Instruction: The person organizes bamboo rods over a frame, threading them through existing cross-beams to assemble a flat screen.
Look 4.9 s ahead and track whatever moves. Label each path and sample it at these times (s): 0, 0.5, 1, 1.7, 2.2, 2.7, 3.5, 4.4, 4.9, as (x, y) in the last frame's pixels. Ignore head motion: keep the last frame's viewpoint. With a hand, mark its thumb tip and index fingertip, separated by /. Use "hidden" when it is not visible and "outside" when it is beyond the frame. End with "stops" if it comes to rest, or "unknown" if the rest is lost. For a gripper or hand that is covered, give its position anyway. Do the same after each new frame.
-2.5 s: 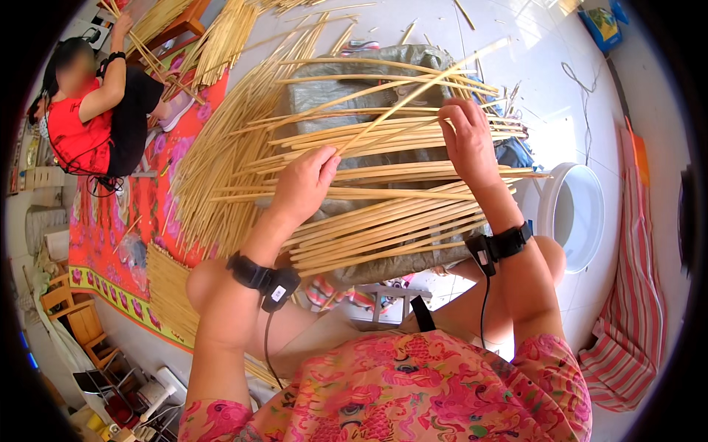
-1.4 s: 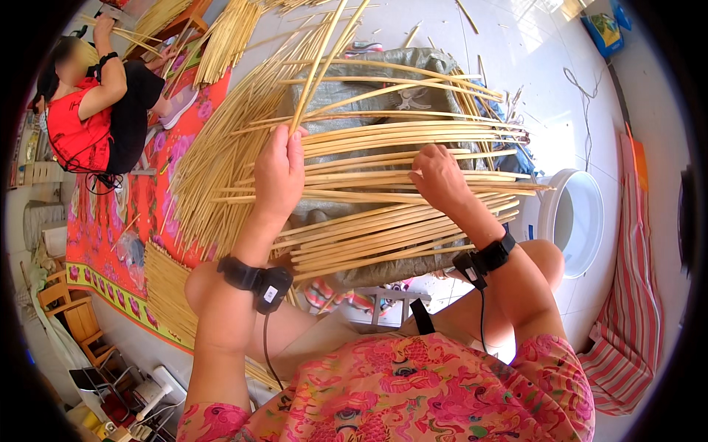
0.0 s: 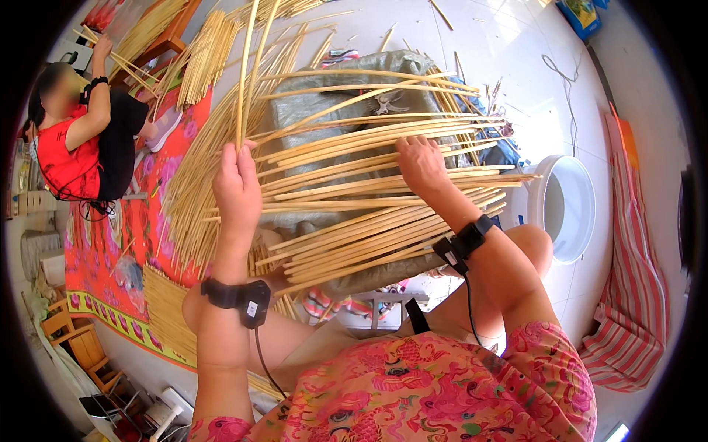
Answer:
small bunch of long bamboo rods: (246, 88) (338, 107) (237, 112) (244, 110) (239, 116) (269, 100) (245, 72) (186, 99) (226, 93)
left hand: (244, 148)/(250, 146) (297, 165)/(296, 167) (253, 145)/(263, 138) (268, 142)/(281, 135) (266, 143)/(280, 136) (316, 165)/(326, 155) (278, 155)/(286, 150) (218, 149)/(233, 149) (246, 146)/(258, 152)
right hand: (407, 156)/(402, 150) (403, 143)/(401, 139) (388, 156)/(388, 144) (342, 263)/(330, 263) (353, 218)/(336, 243) (363, 183)/(333, 197) (360, 193)/(355, 171) (408, 138)/(405, 134) (432, 174)/(425, 164)

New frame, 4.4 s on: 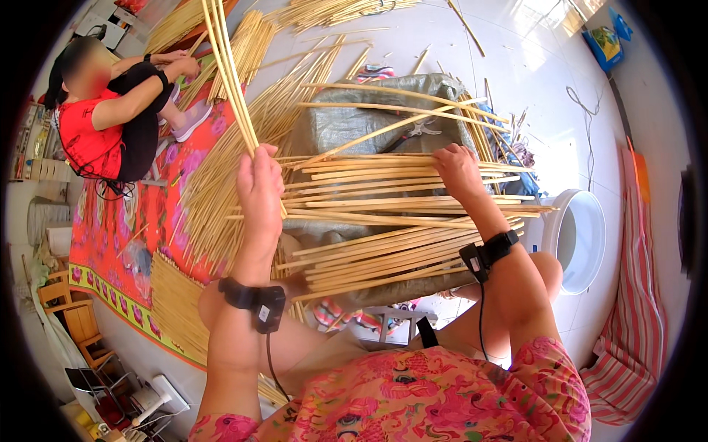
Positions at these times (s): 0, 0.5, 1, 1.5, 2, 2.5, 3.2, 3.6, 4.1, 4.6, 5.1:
small bunch of long bamboo rods: (234, 94) (275, 95) (291, 88) (280, 91) (282, 96) (412, 147) (488, 153) (463, 148) (514, 137) (557, 146) (560, 147)
single bamboo rod: hidden hidden hidden hidden (507, 121) (446, 112) hidden hidden hidden hidden hidden
left hand: (261, 149)/(275, 151) (289, 150)/(300, 158) (301, 150)/(312, 159) (293, 149)/(305, 157) (305, 152)/(316, 160) (389, 214)/(396, 218) (365, 204)/(394, 220) (397, 229)/(408, 237) (384, 241)/(382, 235) (365, 225)/(368, 214) (369, 214)/(371, 205)
right hand: (439, 161)/(436, 157) (459, 199)/(453, 189) (443, 160)/(444, 145) (478, 169)/(472, 163) (478, 147)/(461, 147) (402, 181)/(383, 179) (481, 136)/(470, 161) (439, 152)/(439, 182) (493, 124)/(494, 155) (543, 129)/(538, 157) (547, 132)/(540, 161)

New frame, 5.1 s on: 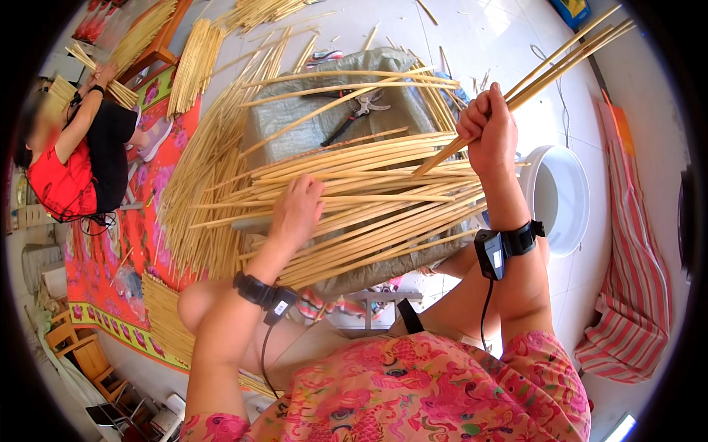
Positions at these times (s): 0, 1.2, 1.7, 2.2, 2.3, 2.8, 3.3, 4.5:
left hand: (321, 202)/(321, 193) (329, 195)/(330, 188) (327, 188)/(321, 180) (339, 232)/(343, 215) (338, 231)/(343, 215) (335, 220)/(337, 210) (336, 213)/(331, 207) (350, 248)/(348, 234)

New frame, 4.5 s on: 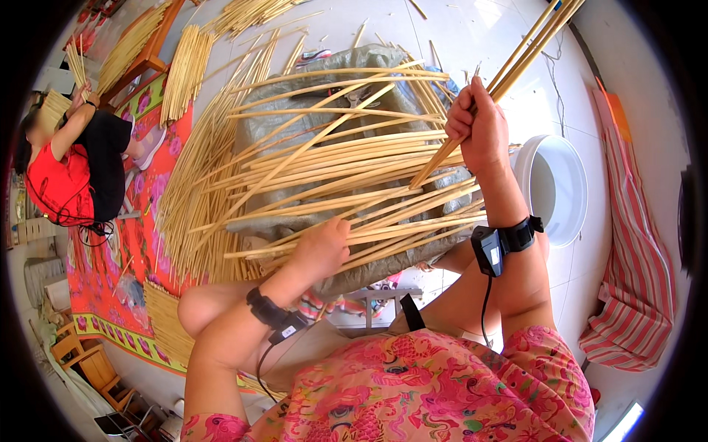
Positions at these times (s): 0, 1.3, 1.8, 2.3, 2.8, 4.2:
small bunch of long bamboo rods: (498, 88) (509, 92) (507, 91) (510, 98) (508, 93) (500, 101)
thick bundle of bamboo rods: (371, 230) (391, 226) (393, 218) (384, 213) (380, 221) (342, 237)
left hand: (345, 248)/(343, 233) (372, 255)/(366, 236) (360, 253)/(355, 242) (354, 243)/(347, 230) (356, 256)/(352, 245) (313, 225)/(321, 213)
right hand: (476, 79)/(471, 108) (488, 79)/(481, 106) (486, 78)/(476, 107) (504, 76)/(491, 99) (493, 76)/(481, 98) (521, 76)/(502, 85)

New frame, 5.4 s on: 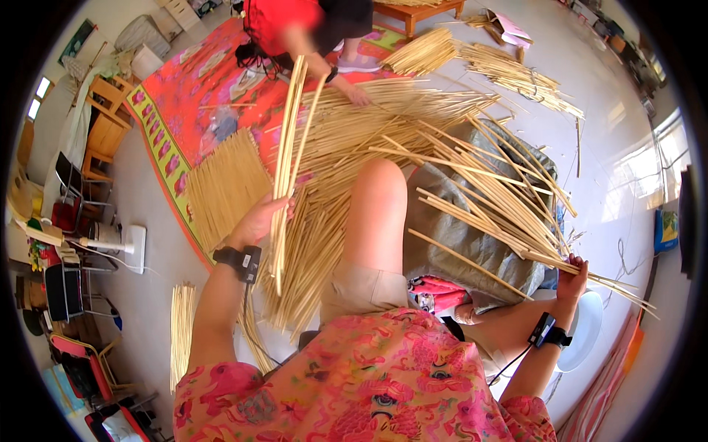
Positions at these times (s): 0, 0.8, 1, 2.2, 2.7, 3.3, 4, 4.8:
small bunch of long bamboo rods: (577, 271) (577, 271) (580, 276) (544, 248) (519, 220) (572, 224) (614, 231) (615, 241)
thick bundle of bamboo rods: (288, 166) (286, 247) (303, 249) (303, 249) (303, 249) hidden hidden hidden
left hand: (288, 200)/(296, 192) (284, 281)/(288, 274) (289, 280)/(290, 273) (382, 183)/(392, 164) (451, 258)/(451, 266) (466, 226)/(471, 215) (463, 179)/(469, 170) (473, 175)/(481, 171)
right hand: (585, 261)/(578, 260) (584, 261)/(576, 260) (584, 264)/(575, 261) (537, 236)/(526, 242) (493, 215)/(475, 230) (557, 215)/(547, 237) (614, 220)/(604, 227) (621, 228)/(611, 233)

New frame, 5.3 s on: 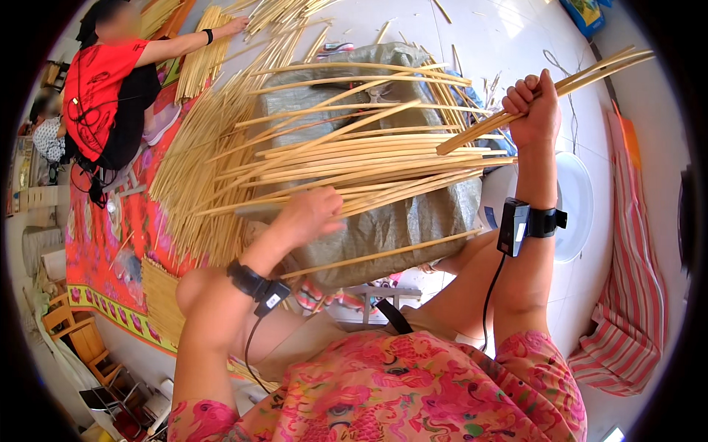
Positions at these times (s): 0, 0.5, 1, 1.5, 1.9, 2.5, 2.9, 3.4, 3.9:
small bunch of long bamboo rods: (544, 96) (544, 94) (543, 92) (540, 99) (460, 109) (367, 172) (372, 161) (397, 147) (397, 142)
pair of bamboo rods: (371, 200) (371, 196) (373, 205) (322, 170) (236, 107) (246, 66) (246, 65) (175, 111) (172, 127)
left hand: (332, 220)/(334, 206) (318, 219)/(325, 205) (324, 228)/(319, 223) (295, 204)/(309, 208) (247, 137)/(263, 123) (288, 125)/(298, 114) (276, 117)/(286, 112) (205, 142)/(212, 135) (187, 149)/(203, 139)

